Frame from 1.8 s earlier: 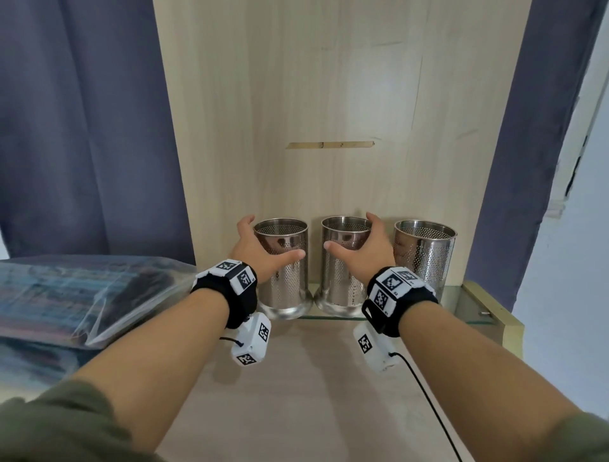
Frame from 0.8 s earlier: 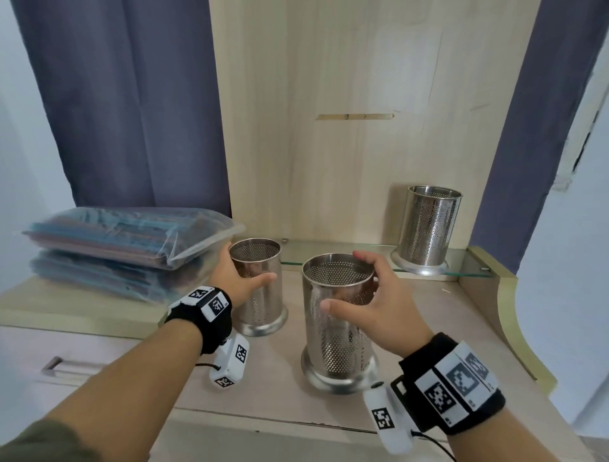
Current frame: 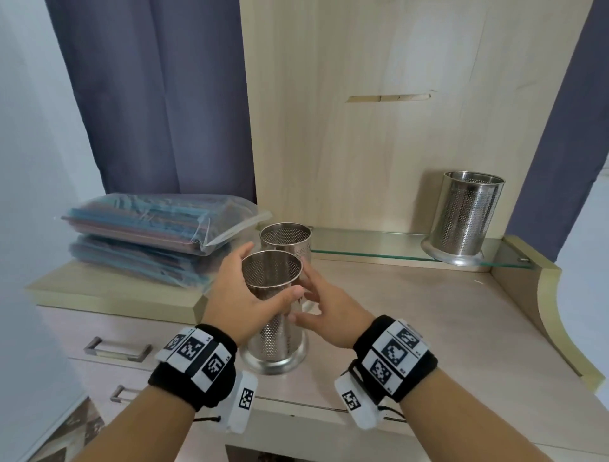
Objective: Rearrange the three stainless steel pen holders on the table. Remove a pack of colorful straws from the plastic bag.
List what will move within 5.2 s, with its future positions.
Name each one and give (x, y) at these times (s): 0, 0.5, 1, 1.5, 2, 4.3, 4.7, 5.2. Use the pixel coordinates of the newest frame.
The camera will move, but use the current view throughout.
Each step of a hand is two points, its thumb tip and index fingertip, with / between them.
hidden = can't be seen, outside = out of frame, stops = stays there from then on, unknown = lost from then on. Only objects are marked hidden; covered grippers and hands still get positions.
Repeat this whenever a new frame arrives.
perforated steel pen holder: (273, 311) (273, 311) (275, 310) (279, 316) (308, 314) stops
perforated steel pen holder: (463, 217) (463, 217) (456, 214) (441, 294) (446, 294) (446, 294) (446, 294) (455, 300)
clear plastic bag of red and blue straws: (164, 221) (164, 221) (164, 221) (164, 221) (163, 221) (379, 302) (370, 299) (378, 299)
left hand: (302, 291)/(253, 241) (294, 290)/(250, 251) (291, 293)/(249, 252) (293, 293)/(239, 250) (228, 248)/(207, 203) (428, 233)/(392, 211) (421, 274)/(363, 204) (404, 263)/(381, 220)
right hand: (284, 318)/(293, 252) (422, 200)/(469, 165) (442, 201)/(486, 179) (426, 281)/(469, 242) (313, 306)/(322, 257) (415, 229)/(426, 187) (405, 249)/(405, 210) (436, 277)/(475, 241)

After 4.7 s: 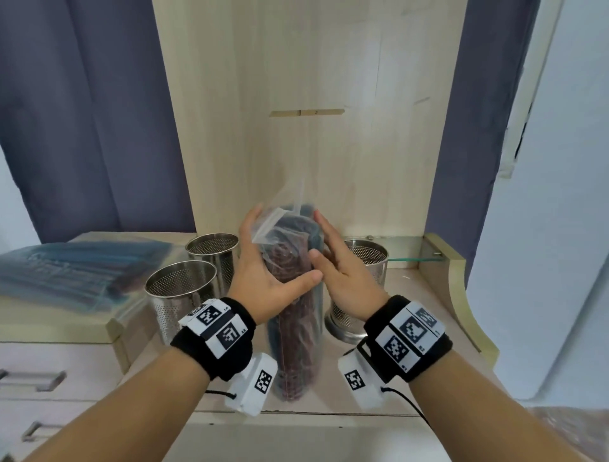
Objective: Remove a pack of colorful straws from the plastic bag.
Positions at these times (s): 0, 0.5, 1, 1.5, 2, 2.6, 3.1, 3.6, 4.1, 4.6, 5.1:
perforated steel pen holder: (358, 291) (364, 292) (379, 298) stops
clear plastic bag of red and blue straws: (294, 300) (305, 299) (321, 287) (315, 281) (309, 284) (308, 285) (314, 284) (315, 282) (318, 286) stops
left hand: (317, 269)/(267, 209) (309, 261)/(278, 222) (325, 256)/(294, 218) (306, 192)/(316, 224) (321, 206)/(307, 224) (314, 208)/(304, 226) (314, 210)/(321, 224) (334, 216)/(318, 229) (317, 214)/(310, 235) (302, 209)/(318, 209) (309, 218)/(315, 208)
right hand: (307, 248)/(308, 213) (349, 273)/(385, 239) (366, 260)/(378, 210) (320, 203)/(332, 238) (317, 210)/(322, 229) (316, 219)/(310, 229) (321, 203)/(318, 223) (323, 216)/(318, 227) (327, 209)/(321, 219) (342, 212)/(337, 206) (334, 211)/(319, 201)

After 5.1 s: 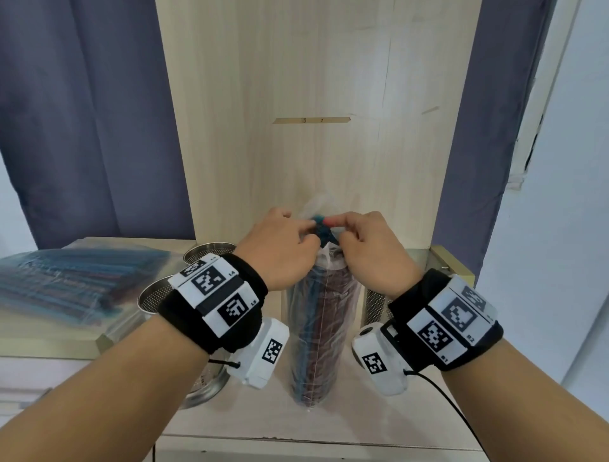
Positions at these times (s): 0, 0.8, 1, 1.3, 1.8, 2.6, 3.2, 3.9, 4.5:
clear plastic bag of red and blue straws: (320, 311) (319, 310) (316, 310) (316, 310) (316, 312) (311, 327) (309, 329) (304, 321) (301, 303)
left hand: (313, 233)/(319, 221) (322, 255)/(299, 254) (297, 239)/(288, 248) (291, 253)/(287, 222) (312, 293)/(279, 210) (301, 318)/(290, 239) (309, 334)/(296, 250) (311, 343)/(288, 272) (313, 333)/(281, 280)
right hand: (340, 225)/(324, 214) (338, 256)/(358, 243) (339, 248)/(356, 253) (348, 242)/(354, 265) (336, 287)/(361, 213) (337, 329)/(313, 253) (320, 332)/(331, 264) (314, 327)/(323, 269) (307, 322)/(315, 293)

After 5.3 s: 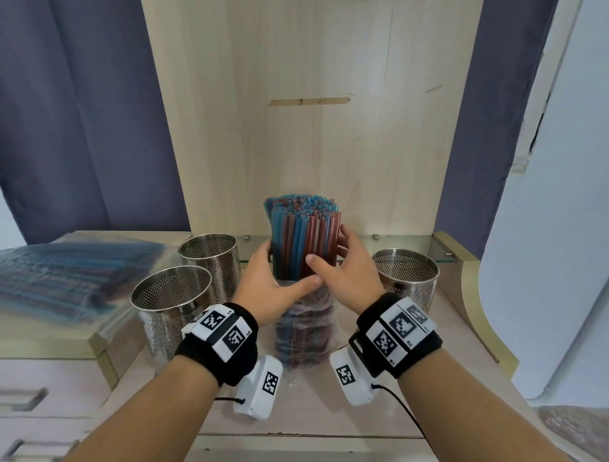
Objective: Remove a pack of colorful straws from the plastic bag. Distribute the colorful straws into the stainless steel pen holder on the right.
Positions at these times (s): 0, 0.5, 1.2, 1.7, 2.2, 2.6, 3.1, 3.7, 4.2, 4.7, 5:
clear plastic bag of red and blue straws: (304, 289) (302, 292) (308, 294) (312, 294) (311, 294) (315, 295) (311, 305) stops
bunch of mostly red straws: hidden (330, 264) (352, 230) (403, 183) (469, 182) (470, 232) (476, 262) (520, 165) (421, 250) (417, 258) (417, 258)
bunch of mostly blue straws: hidden hidden hidden hidden hidden (279, 246) (265, 229) (234, 138) (280, 128) (349, 157) (375, 191)
left hand: (320, 280)/(290, 242) (297, 262)/(268, 232) (302, 254)/(273, 235) (293, 251)/(275, 250) (292, 247)/(272, 251) (296, 243)/(281, 250) (278, 197)/(273, 207) (234, 85)/(232, 98) (281, 63)/(285, 91) (352, 86)/(354, 110) (381, 136)/(378, 151)
right hand: (311, 254)/(327, 224) (316, 247)/(321, 243) (343, 185)/(345, 196) (410, 122)/(414, 131) (499, 121)/(500, 134) (481, 162)/(489, 170) (471, 187)/(478, 196) (552, 89)/(556, 107) (402, 204)/(400, 211) (415, 255)/(418, 236) (400, 298)/(411, 244)

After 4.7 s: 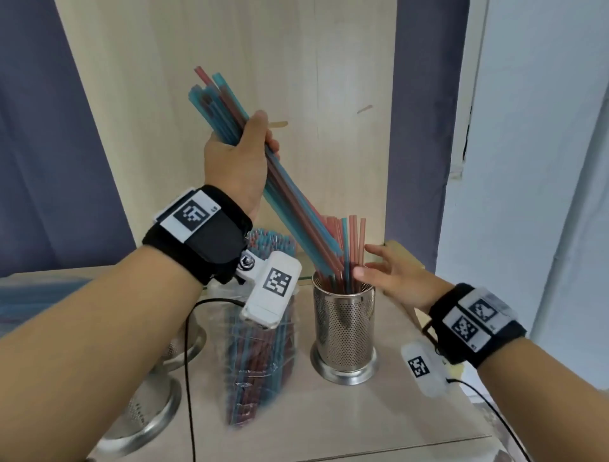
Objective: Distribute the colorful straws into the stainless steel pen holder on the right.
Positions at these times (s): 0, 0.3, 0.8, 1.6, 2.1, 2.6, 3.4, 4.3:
bunch of mostly blue straws: (268, 181) (304, 210) (328, 250) hidden hidden hidden hidden hidden
bunch of mostly blue straws: hidden hidden hidden hidden hidden (223, 264) (206, 244) (169, 198)
left hand: (262, 116)/(265, 138) (303, 158)/(301, 173) (358, 238)/(321, 206) (255, 235)/(217, 223) (261, 266)/(229, 279) (232, 247)/(223, 261) (215, 205)/(222, 215) (148, 134)/(150, 136)
right hand: (347, 268)/(359, 248) (336, 313)/(352, 257) (336, 314)/(354, 264) (338, 314)/(355, 264) (336, 315)/(355, 265) (333, 310)/(363, 249) (243, 267)/(273, 277) (255, 231)/(258, 242)

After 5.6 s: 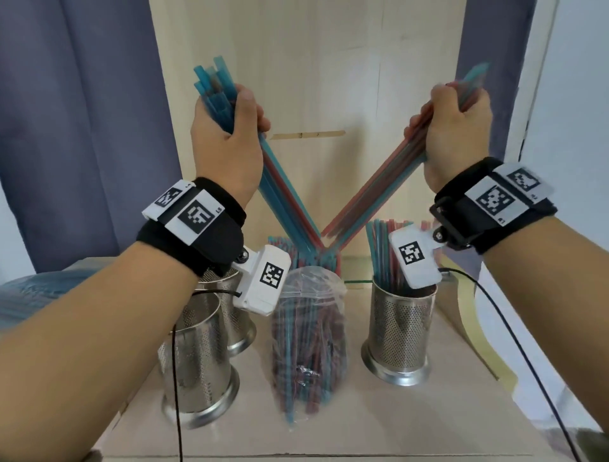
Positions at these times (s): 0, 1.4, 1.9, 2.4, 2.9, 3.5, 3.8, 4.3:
bunch of mostly blue straws: (260, 162) (316, 223) (309, 227) (304, 224) (349, 199) (378, 234) (389, 253) (387, 255)
bunch of red and blue straws: (404, 160) (408, 264) hidden hidden hidden hidden hidden hidden
left hand: (242, 87)/(244, 97) (304, 145)/(305, 158) (295, 156)/(296, 166) (285, 151)/(292, 164) (323, 121)/(325, 140) (382, 182)/(373, 188) (413, 217)/(396, 215) (422, 255)/(388, 229)
right hand: (439, 93)/(442, 94) (388, 231)/(411, 202) (386, 249)/(445, 194) (398, 241)/(402, 232) (402, 312)/(413, 262) (398, 313)/(412, 271) (396, 314)/(414, 270) (389, 313)/(415, 268)

